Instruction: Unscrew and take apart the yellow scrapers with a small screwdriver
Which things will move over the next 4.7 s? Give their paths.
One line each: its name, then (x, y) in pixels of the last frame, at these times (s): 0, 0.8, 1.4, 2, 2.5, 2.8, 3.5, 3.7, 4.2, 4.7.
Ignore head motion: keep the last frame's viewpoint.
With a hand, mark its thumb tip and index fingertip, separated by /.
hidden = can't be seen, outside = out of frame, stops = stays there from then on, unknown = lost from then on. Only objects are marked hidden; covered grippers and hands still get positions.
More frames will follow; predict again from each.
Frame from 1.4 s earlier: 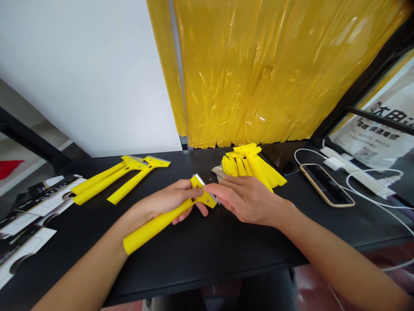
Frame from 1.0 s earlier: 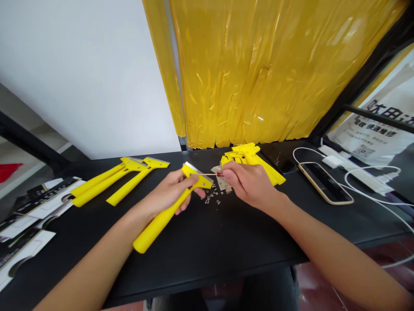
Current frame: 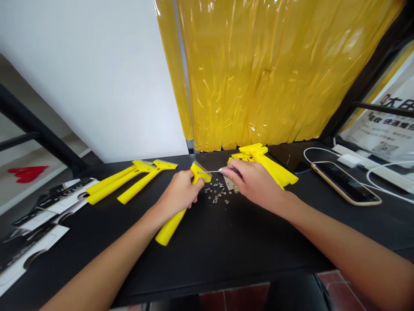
small red-handled screwdriver: (221, 170) (221, 176) (221, 174) (221, 175) (228, 178) (229, 168) (228, 171) (228, 171) (227, 169) (238, 156)
yellow scraper: (183, 203) (182, 201) (183, 199) (183, 198) (192, 207) (198, 210) (204, 218) (204, 218) (204, 217) (185, 195)
metal scraper blade: (202, 168) (200, 165) (200, 164) (201, 165) (211, 173) (220, 178) (227, 183) (227, 184) (226, 184) (206, 161)
left hand: (205, 181)/(203, 187) (202, 178)/(200, 184) (201, 176)/(199, 179) (200, 174)/(198, 173) (212, 183)/(210, 179) (217, 183)/(215, 179) (223, 190)/(222, 185) (223, 190)/(221, 186) (222, 189)/(219, 186) (206, 170)/(203, 168)
right hand: (224, 171)/(230, 177) (222, 176)/(229, 184) (222, 174)/(228, 183) (222, 172)/(224, 177) (222, 182)/(221, 179) (224, 174)/(232, 160) (231, 163)/(225, 162) (231, 162)/(220, 156) (234, 158)/(229, 161) (257, 146)/(246, 144)

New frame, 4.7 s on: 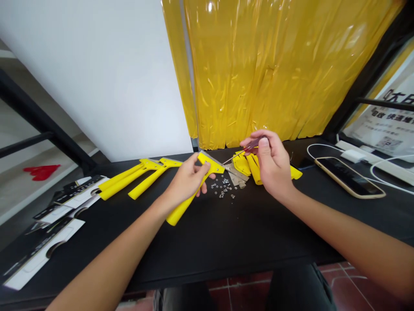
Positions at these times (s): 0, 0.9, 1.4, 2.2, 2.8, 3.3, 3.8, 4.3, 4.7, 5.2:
yellow scraper: (193, 189) (195, 186) (195, 186) (187, 183) stops
metal scraper blade: (212, 157) (228, 177) (229, 179) (236, 169) (232, 172) stops
small yellow clamp plate: (212, 164) (222, 179) (223, 181) (215, 171) (218, 173) (223, 170) (236, 164) stops
yellow scraper body: (278, 161) (278, 161) (278, 161) (278, 161) (278, 161) (278, 161) (278, 161) (266, 157) (274, 162) (276, 160)
left hand: (213, 166)/(210, 164) (215, 186)/(217, 181) (212, 185)/(213, 181) (207, 177)/(210, 173) (211, 178)/(216, 172) (214, 180)/(218, 173) (210, 178)/(211, 176) stops
right hand: (263, 141)/(252, 139) (227, 197)/(219, 169) (228, 200)/(219, 169) (235, 183)/(230, 156) (235, 174)/(230, 163) (230, 172)/(223, 169) (243, 164)/(247, 169) (257, 153)/(259, 155) (264, 153)/(266, 155) (266, 151)/(266, 152)

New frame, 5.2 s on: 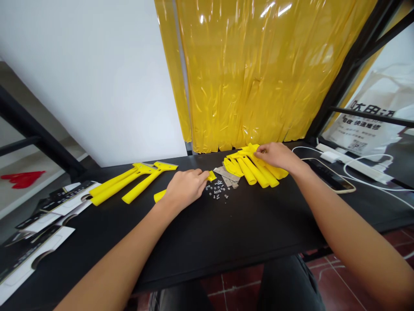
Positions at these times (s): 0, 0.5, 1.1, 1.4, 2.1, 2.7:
yellow scraper: (185, 187) (183, 186) (182, 181) (183, 182) (206, 182) (258, 162)
left hand: (205, 180)/(207, 178) (203, 180)/(205, 177) (200, 170)/(201, 165) (200, 171)/(202, 167) (204, 162)/(203, 162) (199, 161)/(196, 163)
right hand: (256, 154)/(256, 154) (238, 159)/(242, 163) (237, 163)/(240, 162) (237, 162)/(242, 166) (205, 189)/(214, 188) (250, 160)/(257, 159)

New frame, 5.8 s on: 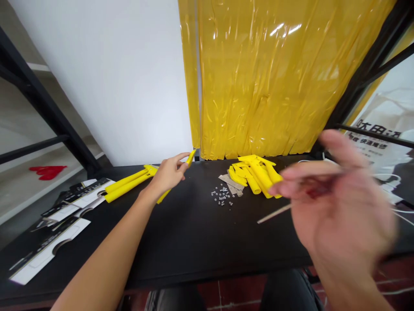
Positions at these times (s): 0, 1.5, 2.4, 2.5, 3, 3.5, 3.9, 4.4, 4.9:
small red-handled screwdriver: (299, 199) (228, 169) (226, 170) (224, 170) (223, 178) (225, 177) (230, 173) (229, 178) (227, 178)
yellow scraper: (176, 177) (193, 185) (188, 189) (187, 190) (189, 193) (195, 196) stops
left hand: (188, 165)/(191, 155) (204, 169)/(200, 166) (205, 171)/(199, 173) (205, 171)/(198, 175) (204, 176)/(199, 183) (210, 179)/(205, 186) (212, 178)/(208, 187) stops
right hand: (327, 164)/(305, 141) (229, 168)/(225, 168) (228, 170)/(221, 172) (226, 171)/(221, 173) (223, 178)/(227, 186) (224, 176)/(222, 176) (227, 171)/(222, 165) stops

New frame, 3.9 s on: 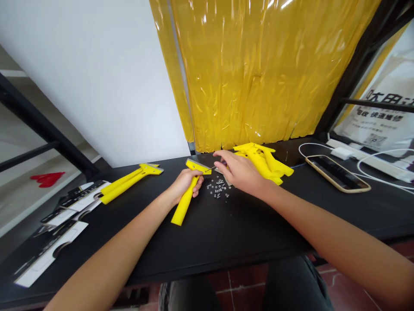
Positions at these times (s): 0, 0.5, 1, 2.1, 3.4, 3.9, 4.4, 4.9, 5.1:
yellow scraper: (188, 191) (189, 191) (189, 193) (188, 197) (189, 197) (189, 199) (190, 198) stops
left hand: (205, 172)/(201, 182) (206, 172)/(202, 180) (205, 172)/(202, 181) (207, 177)/(206, 191) (209, 171)/(208, 189) (210, 173)/(209, 189) (206, 170)/(213, 183) stops

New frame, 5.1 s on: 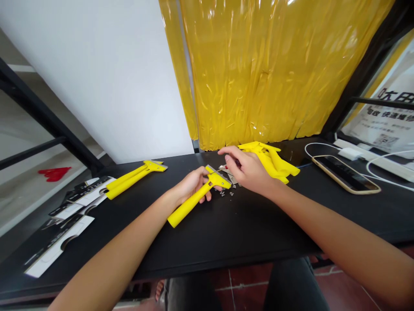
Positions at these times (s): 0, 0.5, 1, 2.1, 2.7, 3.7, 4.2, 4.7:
yellow scraper: (197, 197) (196, 196) (196, 196) (194, 199) (194, 200) (190, 186) (194, 194) (197, 197)
left hand: (210, 173)/(221, 181) (212, 171)/(220, 180) (215, 171)/(219, 181) (212, 169)/(218, 186) (214, 171)/(220, 187) (204, 163)/(201, 161) (213, 173)/(211, 171) (214, 173)/(214, 174)
right hand: (228, 160)/(219, 155) (227, 159)/(219, 155) (227, 159)/(220, 155) (220, 169)/(210, 160) (223, 166)/(215, 159) (223, 161)/(229, 166) (224, 163)/(224, 163) (224, 165)/(218, 156)

